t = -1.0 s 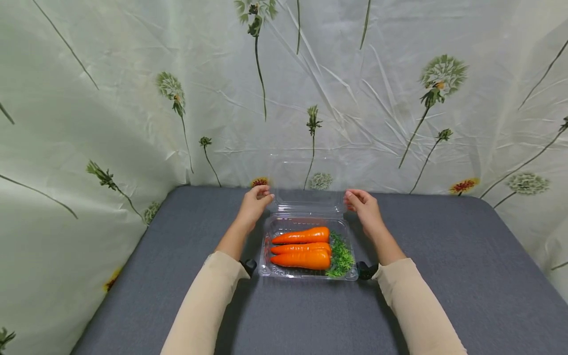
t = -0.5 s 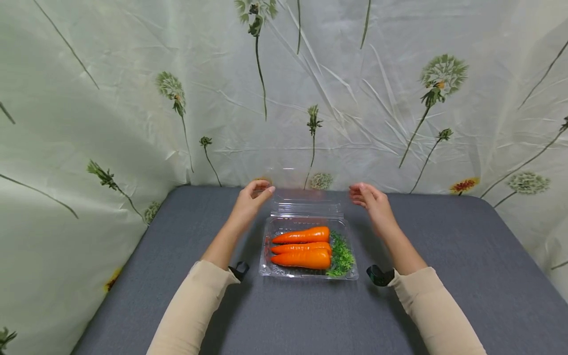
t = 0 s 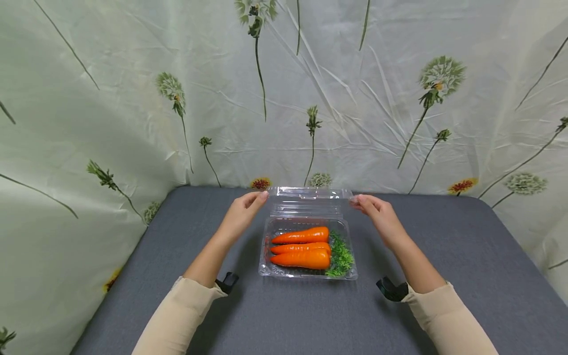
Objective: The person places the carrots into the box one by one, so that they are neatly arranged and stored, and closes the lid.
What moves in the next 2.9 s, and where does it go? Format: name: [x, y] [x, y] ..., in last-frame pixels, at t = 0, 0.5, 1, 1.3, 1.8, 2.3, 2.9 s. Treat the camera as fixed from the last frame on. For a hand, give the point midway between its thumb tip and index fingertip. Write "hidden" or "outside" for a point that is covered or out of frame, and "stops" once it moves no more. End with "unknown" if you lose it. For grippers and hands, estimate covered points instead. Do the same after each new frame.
clear plastic box lid: [308, 196] [309, 211] [308, 227] [308, 234] [307, 241] [307, 244] hidden
left hand: [265, 195] [266, 212] [267, 232] [267, 242] [266, 251] [265, 254] unknown
right hand: [354, 198] [355, 218] [349, 237] [347, 246] [345, 256] [346, 260] unknown

